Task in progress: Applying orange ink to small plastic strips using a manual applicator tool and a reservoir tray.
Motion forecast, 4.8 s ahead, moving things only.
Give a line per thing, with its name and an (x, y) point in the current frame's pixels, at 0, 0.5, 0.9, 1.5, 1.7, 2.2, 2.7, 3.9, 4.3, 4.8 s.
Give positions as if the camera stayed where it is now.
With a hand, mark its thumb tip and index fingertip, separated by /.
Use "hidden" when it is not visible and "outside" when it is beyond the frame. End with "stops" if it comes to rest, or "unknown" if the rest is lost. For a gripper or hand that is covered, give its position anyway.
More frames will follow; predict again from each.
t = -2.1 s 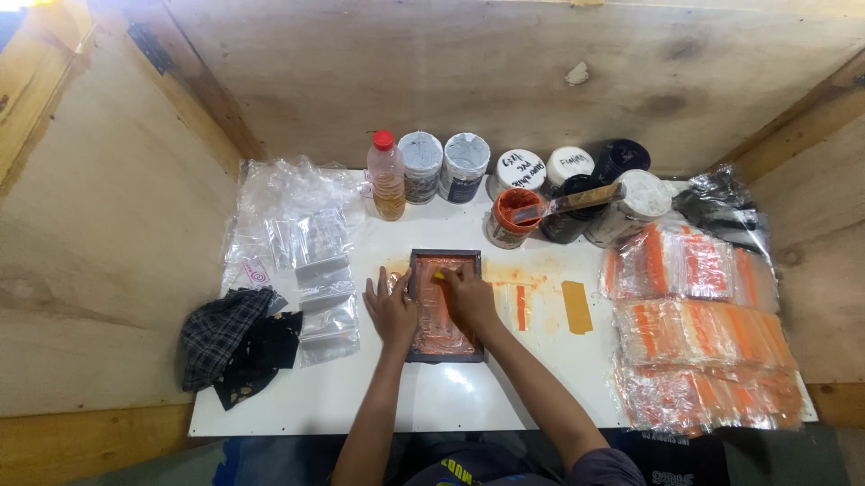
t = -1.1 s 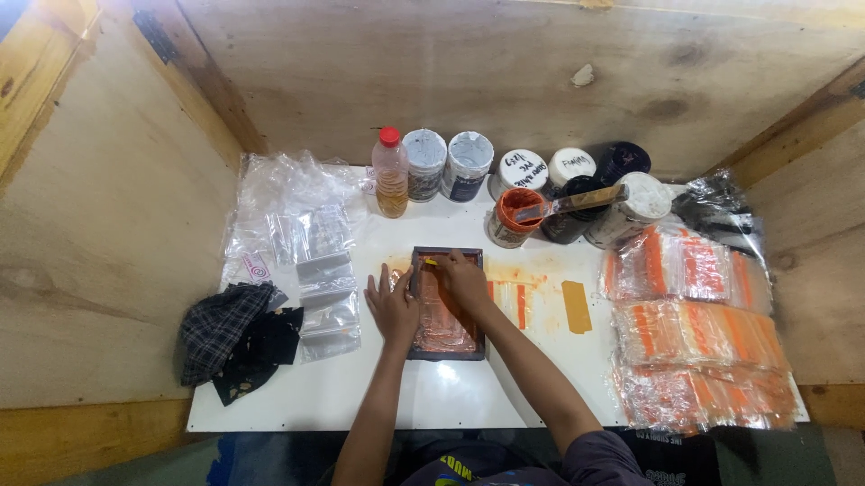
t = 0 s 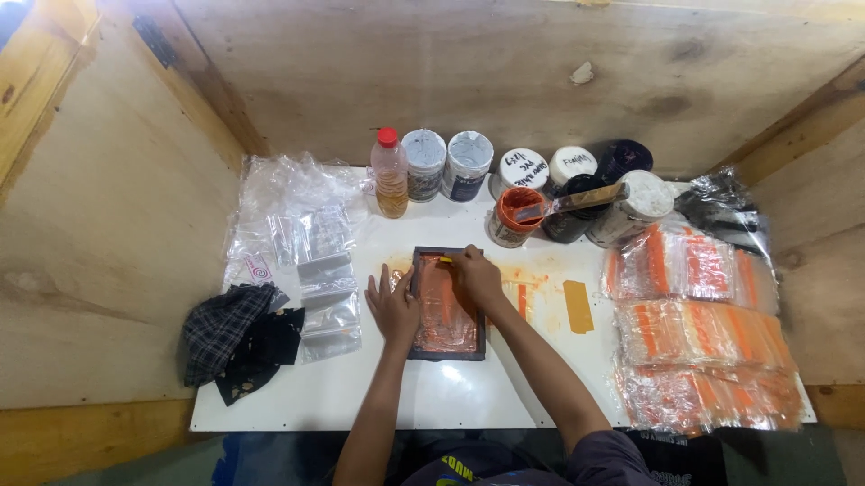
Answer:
small yellow squeegee: (446, 259) (447, 313) (458, 322) (453, 260) (476, 259) stops
dark-framed orange ink screen: (447, 304) (447, 303) (445, 303) (448, 304) (447, 304) (448, 302) (444, 303) (407, 306) (424, 302) (424, 304)
left hand: (407, 298)/(413, 271) (407, 298)/(413, 270) (406, 299)/(413, 270) (407, 298)/(413, 270) (407, 295)/(413, 269) (419, 289)/(410, 276) (415, 295)/(407, 283) (375, 305)/(365, 290) (393, 297)/(386, 284) (394, 298)/(386, 285)
right hand: (449, 265)/(449, 259) (441, 329)/(437, 318) (451, 322)/(447, 315) (461, 255)/(456, 239) (500, 275)/(494, 261) (547, 318)/(533, 310) (549, 318)/(532, 315) (550, 312)/(548, 302) (552, 311)/(549, 297) (514, 267)/(512, 253)

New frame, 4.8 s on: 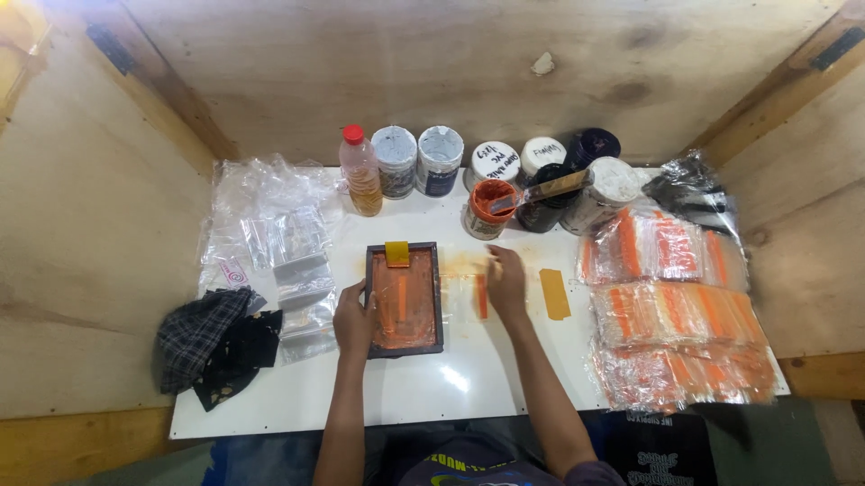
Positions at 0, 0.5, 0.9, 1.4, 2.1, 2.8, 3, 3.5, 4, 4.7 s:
small yellow squeegee: (397, 254) (394, 256) (395, 294) (407, 295) (389, 304) (406, 258) (403, 271) (403, 326) (416, 259) (406, 316)
right hand: (492, 259)/(489, 245) (403, 253)/(399, 243) (404, 305)/(395, 293) (409, 312)/(409, 298) (393, 316)/(390, 305) (414, 266)/(411, 257) (406, 282)/(401, 271) (414, 335)/(405, 327) (427, 265)/(421, 257) (407, 325)/(408, 320)

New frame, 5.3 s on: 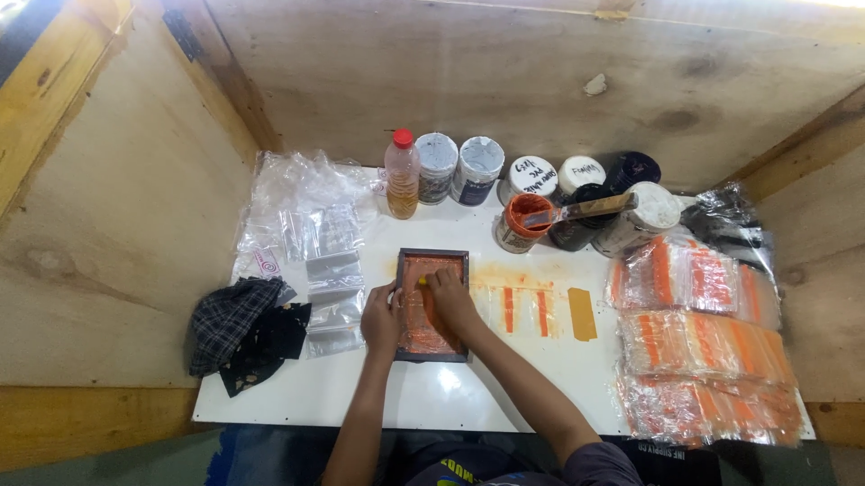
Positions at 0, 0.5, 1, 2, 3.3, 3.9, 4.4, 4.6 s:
small yellow squeegee: (423, 281) (421, 325) (417, 272) (436, 259) (413, 262) (411, 325) (428, 339) (439, 342)
right hand: (424, 289)/(425, 281) (434, 339)/(425, 325) (422, 283)/(419, 272) (444, 268)/(440, 260) (416, 270)/(413, 262) (415, 331)/(408, 325) (431, 342)/(424, 338) (439, 342)/(435, 340)

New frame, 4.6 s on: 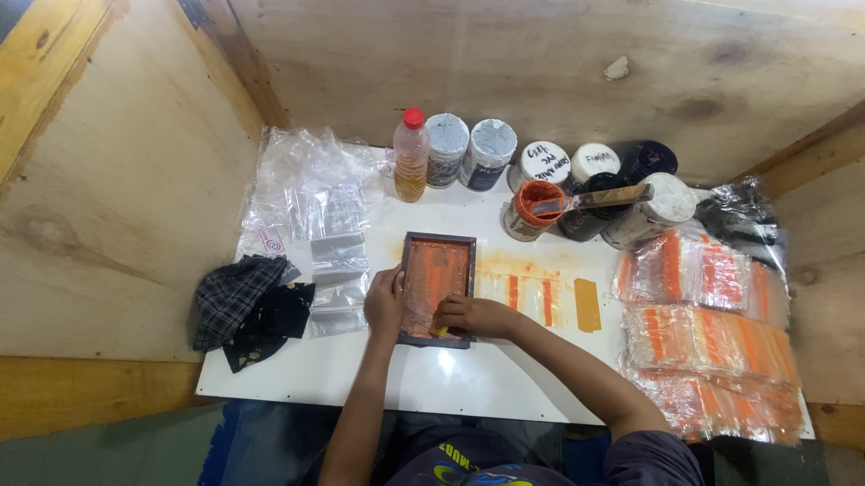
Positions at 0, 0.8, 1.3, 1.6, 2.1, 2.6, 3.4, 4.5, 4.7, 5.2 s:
small yellow squeegee: (442, 329) (439, 255) (434, 278) (428, 312) (433, 247) (420, 280) (442, 249) (433, 269) (425, 248) (418, 289)
right hand: (442, 329)/(437, 327) (443, 260)/(441, 258) (440, 286)/(435, 280) (429, 321)/(428, 315) (432, 252)/(432, 246) (420, 289)/(420, 283) (443, 255)/(443, 248) (436, 287)/(431, 272) (436, 263)/(427, 247) (419, 297)/(417, 289)

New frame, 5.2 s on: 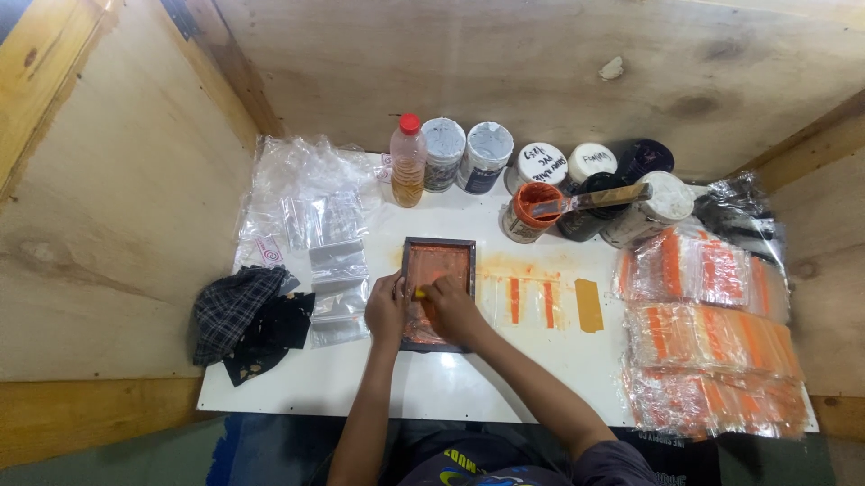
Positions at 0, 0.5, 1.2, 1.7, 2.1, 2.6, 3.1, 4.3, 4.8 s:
small yellow squeegee: (420, 293) (439, 279) (435, 297) (437, 301) (428, 253) (420, 313) (432, 261) (440, 270) (432, 259)
right hand: (422, 302)/(420, 294) (441, 290)/(438, 284) (434, 309)/(432, 301) (435, 310)/(433, 303) (426, 259)/(428, 254) (422, 321)/(421, 311) (431, 267)/(433, 264) (444, 276)/(442, 273) (435, 266)/(433, 259)

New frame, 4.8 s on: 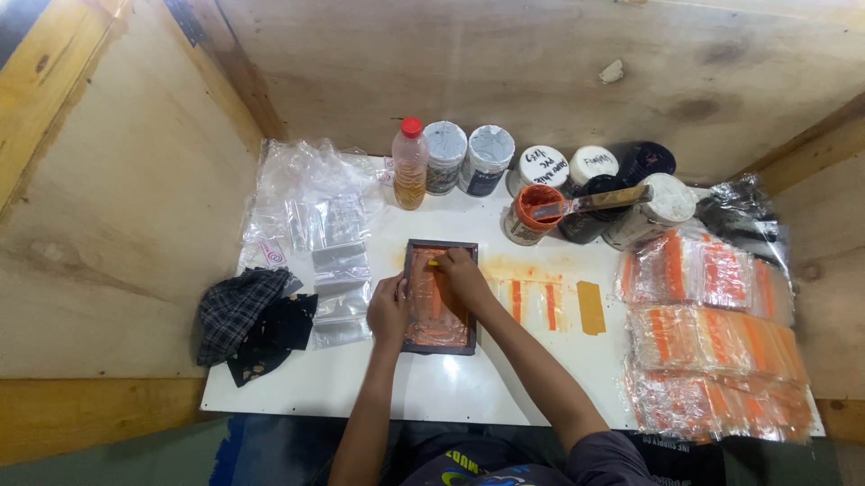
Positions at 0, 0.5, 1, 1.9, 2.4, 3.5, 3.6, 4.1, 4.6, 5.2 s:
small yellow squeegee: (434, 262) (432, 324) (450, 254) (448, 310) (436, 257) (441, 282) (446, 262) (446, 291) (439, 303) (421, 293)
right hand: (437, 268)/(435, 261) (434, 335)/(432, 325) (452, 261)/(452, 253) (449, 319)/(449, 310) (440, 267)/(436, 255) (430, 283)/(432, 287) (450, 270)/(452, 263) (449, 302)/(449, 293) (437, 311)/(438, 305) (427, 309)/(422, 295)

